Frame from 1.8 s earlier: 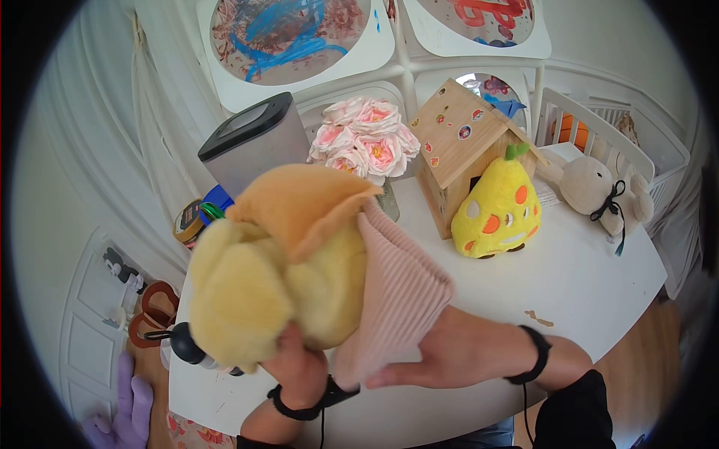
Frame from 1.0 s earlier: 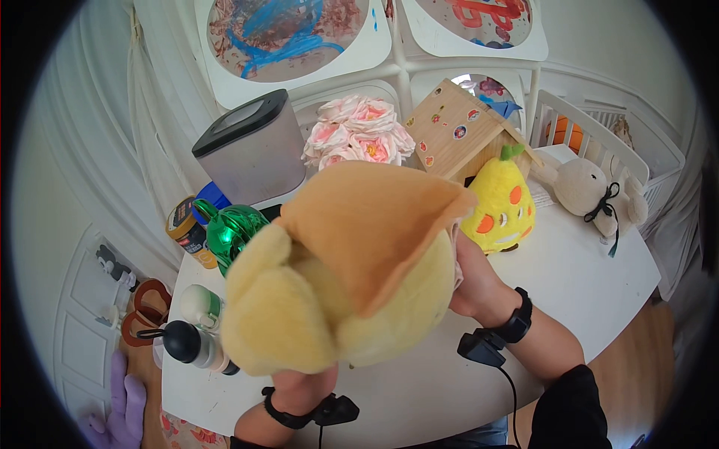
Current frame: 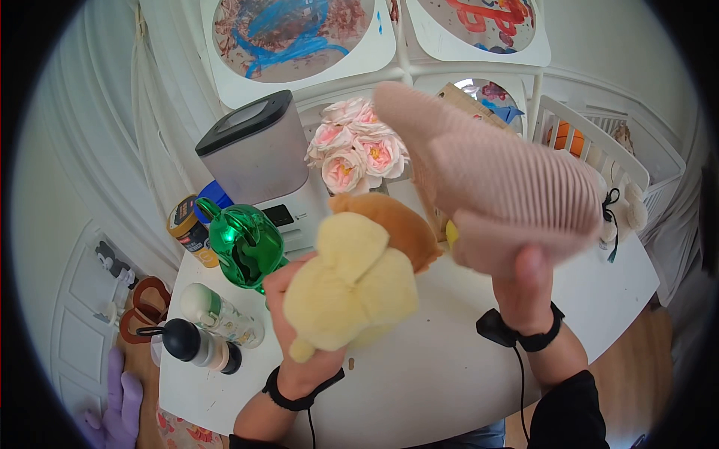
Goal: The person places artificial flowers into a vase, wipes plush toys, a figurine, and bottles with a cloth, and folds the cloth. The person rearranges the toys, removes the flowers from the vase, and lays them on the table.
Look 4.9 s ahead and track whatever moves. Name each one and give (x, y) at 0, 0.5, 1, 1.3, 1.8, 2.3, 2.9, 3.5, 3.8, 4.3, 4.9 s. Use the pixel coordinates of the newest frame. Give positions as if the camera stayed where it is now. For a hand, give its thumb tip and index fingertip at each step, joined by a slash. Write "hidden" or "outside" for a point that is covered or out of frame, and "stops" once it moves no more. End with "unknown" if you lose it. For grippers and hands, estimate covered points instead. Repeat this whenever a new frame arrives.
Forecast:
yellow plush dog with orange cushion: (357, 275) (377, 361) (353, 275) (302, 271) (358, 214) (360, 216) (297, 241) (493, 75) (487, 50) (478, 63) (488, 61)
pink ribbed cloth: (506, 191) (396, 275) (443, 202) (447, 333) (444, 294) (434, 275) (463, 350) (573, 202) (557, 139) (535, 144) (534, 150)
left hand: (344, 302)/(300, 271) (387, 351)/(376, 296) (314, 308)/(282, 273) (285, 311)/(256, 265) (303, 346)/(268, 247) (339, 302)/(270, 229) (257, 310)/(268, 264) (482, 144)/(462, 121) (482, 92)/(465, 81) (468, 101)/(451, 90) (483, 102)/(452, 82)
right hand: (483, 283)/(460, 198) (415, 342)/(387, 279) (464, 226)/(448, 184) (422, 307)/(393, 262) (434, 223)/(422, 191) (437, 249)/(437, 235) (421, 317)/(438, 210) (552, 123)/(536, 96) (534, 74)/(531, 59) (513, 90)/(509, 84) (528, 104)/(520, 112)

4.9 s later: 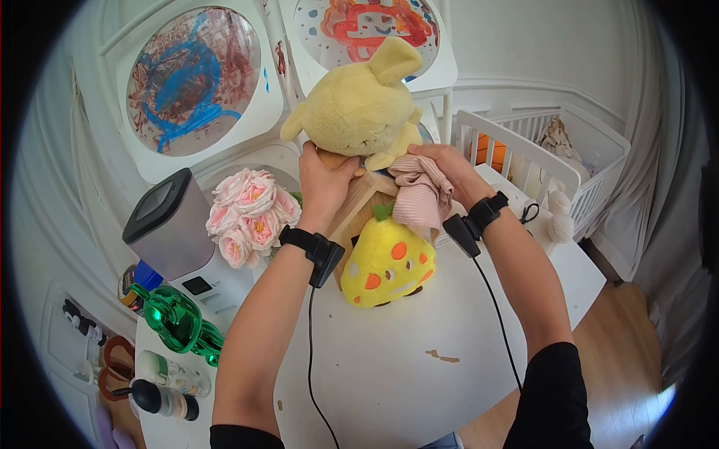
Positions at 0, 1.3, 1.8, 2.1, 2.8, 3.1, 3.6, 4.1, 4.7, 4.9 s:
yellow plush dog with orange cushion: (355, 114) (354, 125) (368, 118) (368, 120) (341, 124) stops
pink ribbed cloth: (421, 193) (532, 243) (535, 267) (454, 217) (419, 191) (422, 197) (567, 255) (558, 259) (547, 286) (575, 364)
white plush rabbit with dark ribbon: (557, 218) (557, 218) (557, 218) (557, 218) (557, 218) (557, 218) (557, 218) (501, 221) (516, 249) (530, 291)
left hand: (356, 158)/(326, 141) (314, 178)/(273, 155) (362, 142)/(332, 84) (363, 134)/(331, 90) (333, 168)/(315, 166) (329, 166)/(319, 169) (290, 291)/(318, 273) outside outside/(305, 443) (330, 436)/(345, 407)
right hand: (409, 147)/(404, 155) (518, 200)/(516, 184) (517, 225)/(517, 211) (429, 163)/(438, 130) (381, 158)/(388, 134) (382, 158)/(386, 126) (535, 222)/(539, 191) (520, 237)/(523, 225) (549, 245)/(548, 242) (596, 312)/(595, 292)

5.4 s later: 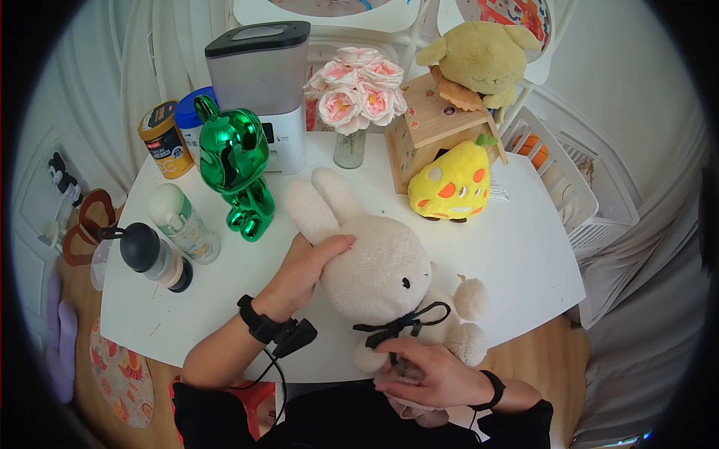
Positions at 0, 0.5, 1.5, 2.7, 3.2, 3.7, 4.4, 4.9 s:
pink ribbed cloth: (416, 402) (546, 193) (443, 175) (445, 233) (512, 178) (417, 222) (498, 177) (360, 207)
white plush rabbit with dark ribbon: (384, 281) (362, 221) (358, 192) (392, 212) (393, 216) (360, 213) (382, 221) (342, 170)
left hand: (352, 240)/(344, 217) (354, 225)/(350, 148) (368, 200)/(345, 142) (401, 296)/(419, 255) (368, 239)/(360, 181) (375, 258)/(382, 203) (369, 247)/(381, 191) (332, 188)/(332, 159)
right hand: (386, 385)/(382, 350) (613, 224)/(584, 174) (465, 253)/(471, 135) (440, 223)/(438, 178) (537, 153)/(502, 132) (391, 255)/(416, 132) (492, 182)/(487, 113) (355, 219)/(393, 136)

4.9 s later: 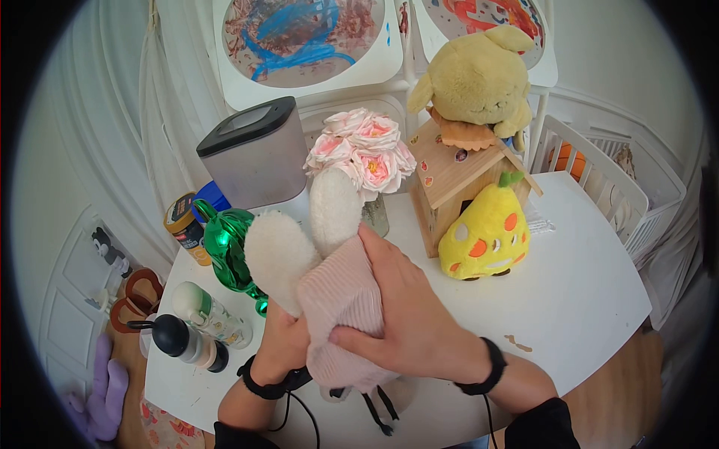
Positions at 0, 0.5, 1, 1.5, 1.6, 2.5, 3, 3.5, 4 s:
pink ribbed cloth: (343, 314) (371, 278) (415, 235) (373, 306) (366, 321) (500, 241) (357, 306) (395, 267) (381, 322)
white plush rabbit with dark ribbon: (320, 275) (335, 296) (359, 305) (321, 278) (322, 277) (352, 308) (331, 291) (351, 308) (285, 283)
left hand: (321, 290)/(322, 255) (327, 286)/(318, 258) (322, 287)/(311, 249) (306, 281)/(293, 255) (308, 276)/(296, 254) (309, 267)/(301, 239) (297, 265)/(296, 244) (311, 313)/(302, 255) (316, 323)/(297, 282)
right hand: (341, 327)/(373, 222) (379, 247)/(363, 247) (436, 201)/(398, 219) (333, 359)/(343, 283) (321, 388)/(321, 318) (525, 199)/(479, 232) (352, 302)/(375, 247) (404, 234)/(376, 239) (340, 398)/(355, 272)

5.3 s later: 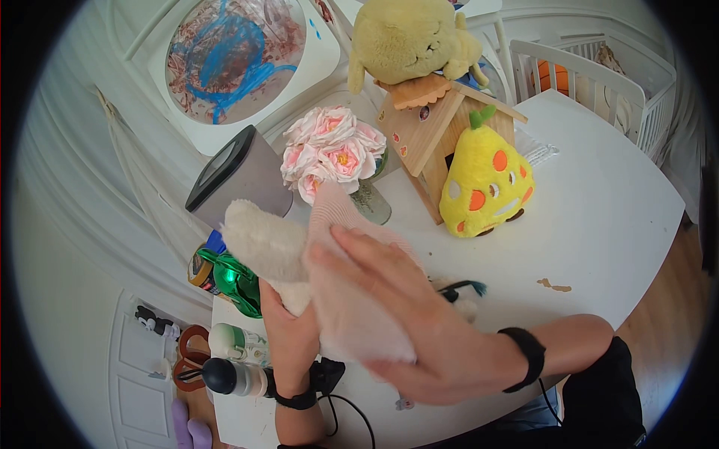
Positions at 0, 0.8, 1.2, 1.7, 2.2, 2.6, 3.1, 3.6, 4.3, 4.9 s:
pink ribbed cloth: (354, 281) (479, 123) (357, 267) (503, 167) (383, 325) (420, 223) (401, 260) (416, 252) (421, 266) (438, 270)
white plush rabbit with dark ribbon: (301, 269) (401, 293) (399, 370) (361, 286) (353, 275) (344, 277) (348, 283) (362, 283) (348, 316) (384, 324)
left hand: (340, 295)/(295, 251) (419, 347)/(363, 278) (420, 304)/(388, 235) (329, 279)/(307, 250) (306, 260)/(302, 246) (279, 263)/(276, 248) (315, 298)/(295, 271) (313, 298)/(287, 263) (335, 343)/(282, 286) (363, 331)/(364, 277)
right hand: (360, 342)/(321, 274) (489, 153)/(480, 89) (390, 367)/(339, 336) (489, 250)/(439, 151) (377, 400)/(366, 374) (431, 307)/(388, 224) (377, 246)/(365, 220) (389, 213)/(372, 228) (379, 237)/(362, 205) (399, 272)/(391, 266)

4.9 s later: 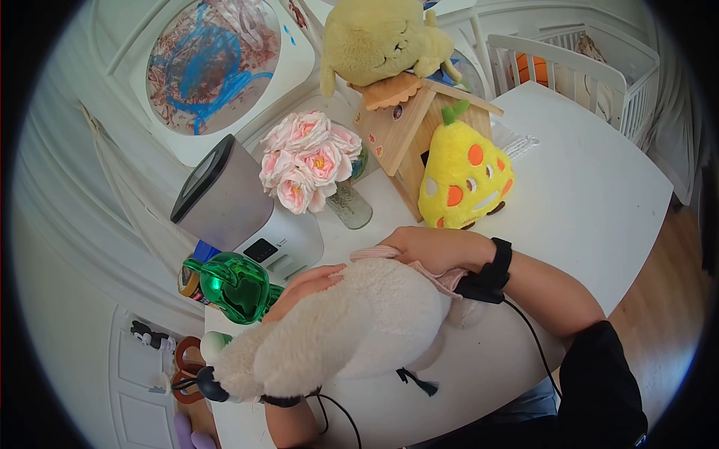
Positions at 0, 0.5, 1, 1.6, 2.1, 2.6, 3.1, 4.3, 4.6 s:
pink ribbed cloth: (418, 267) (431, 274) (451, 277) (386, 309) (430, 404) (431, 352) (352, 324) (388, 387) (417, 433)
white plush rabbit with dark ribbon: (365, 323) (325, 300) (325, 253) (359, 316) (392, 316) (385, 311) (401, 366) (372, 312) (387, 327)
left hand: (342, 331)/(340, 278) (233, 295)/(260, 270) (318, 351)/(327, 291) (354, 348)/(388, 331) (373, 352)/(386, 338) (382, 349)/(393, 336) (366, 345)/(381, 330) (359, 356)/(373, 332) (362, 366)/(373, 330)
right hand: (378, 271)/(371, 266) (412, 285)/(375, 252) (406, 268)/(372, 247) (401, 357)/(356, 318) (463, 447)/(417, 436) (460, 379)/(423, 375) (415, 359)/(358, 362) (423, 442)/(372, 431) outside

